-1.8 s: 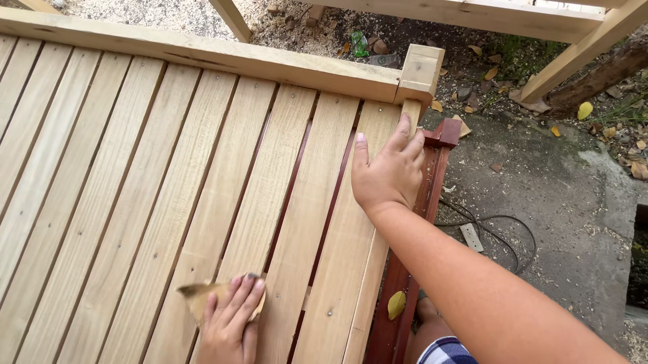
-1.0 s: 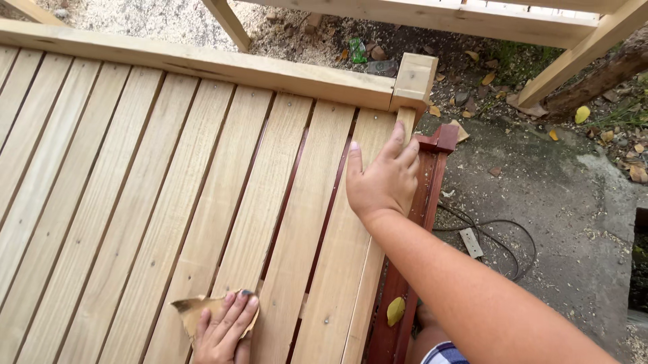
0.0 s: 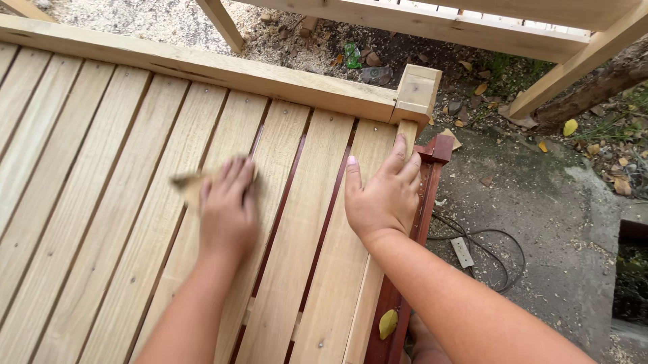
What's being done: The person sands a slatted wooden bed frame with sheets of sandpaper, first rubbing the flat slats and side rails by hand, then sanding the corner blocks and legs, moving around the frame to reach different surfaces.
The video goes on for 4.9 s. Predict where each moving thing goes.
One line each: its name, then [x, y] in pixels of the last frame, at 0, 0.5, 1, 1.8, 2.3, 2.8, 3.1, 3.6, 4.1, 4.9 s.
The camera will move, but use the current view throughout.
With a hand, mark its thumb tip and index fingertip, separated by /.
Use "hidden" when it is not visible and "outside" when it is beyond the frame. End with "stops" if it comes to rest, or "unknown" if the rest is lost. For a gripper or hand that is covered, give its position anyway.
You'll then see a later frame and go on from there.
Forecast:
small folded sandpaper piece, tan and black: [208, 184] [169, 283] [230, 119] [235, 129] [218, 227] [227, 248] [225, 234] [263, 247] [314, 137] [329, 162]
left hand: [247, 187]/[250, 164] [208, 284]/[214, 253] [269, 120]/[272, 99] [273, 127]/[276, 106] [256, 234]/[265, 216] [269, 264]/[278, 237] [267, 246]/[276, 226] [301, 270]/[315, 243] [354, 143]/[359, 125] [375, 192]/[381, 163]
right hand: [353, 162]/[407, 135] [354, 159]/[408, 134] [358, 160]/[412, 136] [362, 159]/[416, 133] [363, 157]/[418, 131] [366, 151]/[422, 125] [364, 153]/[419, 127] [363, 150]/[419, 124] [355, 148]/[416, 122] [354, 153]/[403, 132]

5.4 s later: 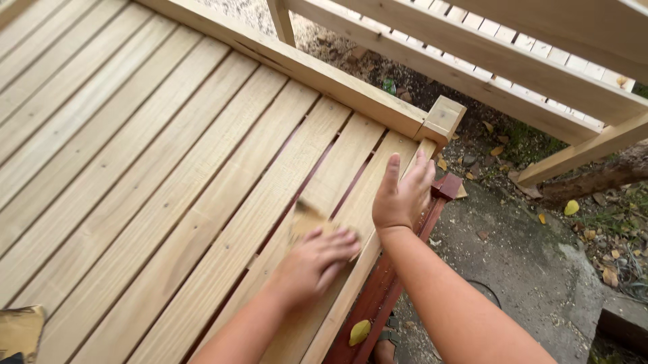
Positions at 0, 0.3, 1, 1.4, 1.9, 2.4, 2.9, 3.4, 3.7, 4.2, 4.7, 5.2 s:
small folded sandpaper piece, tan and black: [316, 226] [207, 285] [286, 182] [258, 130] [246, 151] [217, 197] [198, 207] [260, 119] [242, 155] [203, 211] [210, 165] [255, 88]
left hand: [342, 263]/[357, 246] [188, 270]/[209, 265] [162, 212]/[143, 198] [163, 218]/[144, 204] [167, 217]/[149, 204] [162, 224]/[152, 204] [160, 221]/[152, 202] [159, 223]/[151, 203] [158, 225]/[149, 205] [161, 224]/[151, 206] [161, 226]/[153, 208] [161, 235]/[152, 215]
right hand: [396, 154]/[425, 148] [260, 281]/[266, 215] [268, 192]/[266, 170] [243, 136]/[235, 128] [240, 161]/[222, 154] [216, 216]/[188, 203] [196, 225]/[165, 208] [245, 129]/[240, 116] [244, 170]/[216, 156] [191, 230]/[168, 212] [209, 187]/[181, 179] [228, 93]/[226, 71]

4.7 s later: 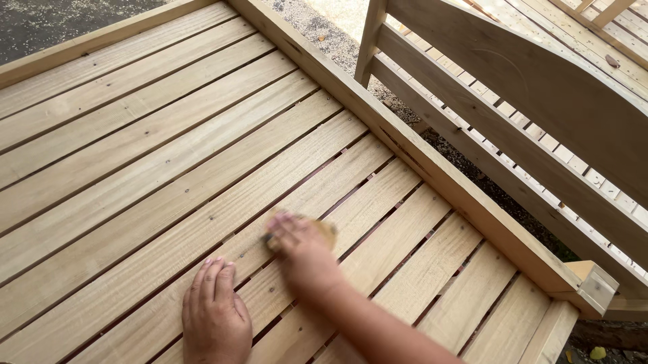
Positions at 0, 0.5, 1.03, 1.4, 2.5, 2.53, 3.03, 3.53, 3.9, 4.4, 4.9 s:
small folded sandpaper piece, tan and black: [301, 235] [371, 171] [389, 181] [273, 261] [312, 163] [290, 174] [237, 197] [90, 337] [299, 245] outside [244, 276]
left hand: [233, 289]/[228, 264] [227, 295]/[223, 269] [199, 268]/[187, 243] [192, 263]/[186, 240] outside outside outside outside/[15, 354] outside outside [295, 291]/[292, 256]
right hand: [296, 260]/[266, 240] [343, 168]/[346, 145] [360, 186]/[356, 169] [260, 280]/[239, 256] [291, 165]/[291, 148] [267, 183]/[264, 163] [219, 210]/[213, 190] [101, 357]/[73, 346] [283, 253]/[275, 228] [253, 311]/[255, 281] [338, 269]/[350, 233]

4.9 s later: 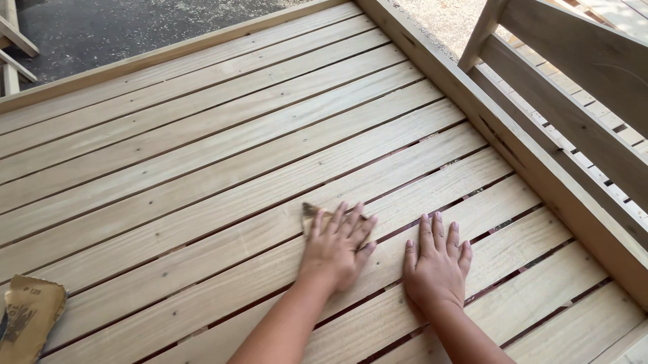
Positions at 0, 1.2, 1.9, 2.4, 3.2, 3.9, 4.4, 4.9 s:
small folded sandpaper piece, tan and black: [329, 223] [257, 280] [359, 237] [254, 335] outside [470, 325] outside outside
left hand: [370, 246]/[371, 219] [287, 302]/[298, 273] [392, 268]/[405, 245] outside/[290, 351] outside outside/[507, 355] outside outside
right hand: [410, 242]/[427, 214] [407, 240]/[425, 212] [417, 237]/[429, 210] [418, 278]/[431, 248] [450, 296]/[432, 270] [506, 285]/[487, 267] [323, 320]/[326, 286] [280, 327]/[303, 286]

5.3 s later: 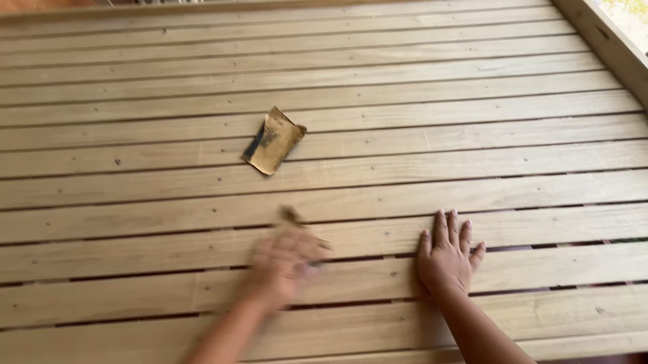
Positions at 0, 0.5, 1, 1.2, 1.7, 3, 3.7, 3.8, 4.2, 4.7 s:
small folded sandpaper piece, tan and black: [298, 239] [375, 265] [252, 332] [410, 319] [149, 340] [189, 228] [198, 164] [213, 157] [327, 140] [328, 145]
larger tan sandpaper sheet with print and black folded edge: [273, 142] [273, 142] [273, 142] [273, 142] [273, 142] [273, 142] [190, 118] [169, 103] [161, 97] [161, 97]
left hand: [304, 270]/[313, 248] [387, 303]/[388, 288] [285, 356]/[297, 332] [439, 362]/[442, 337] [194, 343]/[199, 325] [232, 230]/[229, 211] [232, 168]/[227, 152] [250, 164]/[244, 147] [329, 160]/[341, 157] [332, 161]/[335, 152]
right hand: [426, 232]/[444, 210] [423, 231]/[441, 206] [430, 240]/[435, 209] [430, 239]/[436, 208] [428, 235]/[435, 205] [400, 214]/[416, 190] [377, 186]/[402, 167] [378, 187]/[403, 168] [388, 194]/[406, 172] [389, 192]/[407, 170]

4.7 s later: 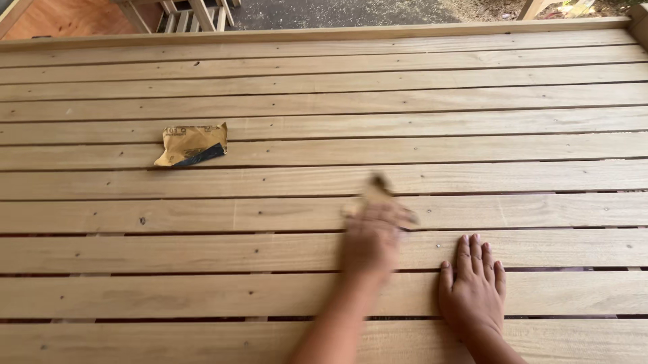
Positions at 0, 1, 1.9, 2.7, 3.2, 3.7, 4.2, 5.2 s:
small folded sandpaper piece, tan and black: [379, 205] [299, 259] outside outside outside outside outside outside
left hand: [384, 226]/[386, 213] [300, 290]/[305, 269] [523, 345]/[535, 350] outside outside outside outside outside
right hand: [448, 263]/[469, 236] [443, 260]/[464, 233] outside outside outside outside outside outside

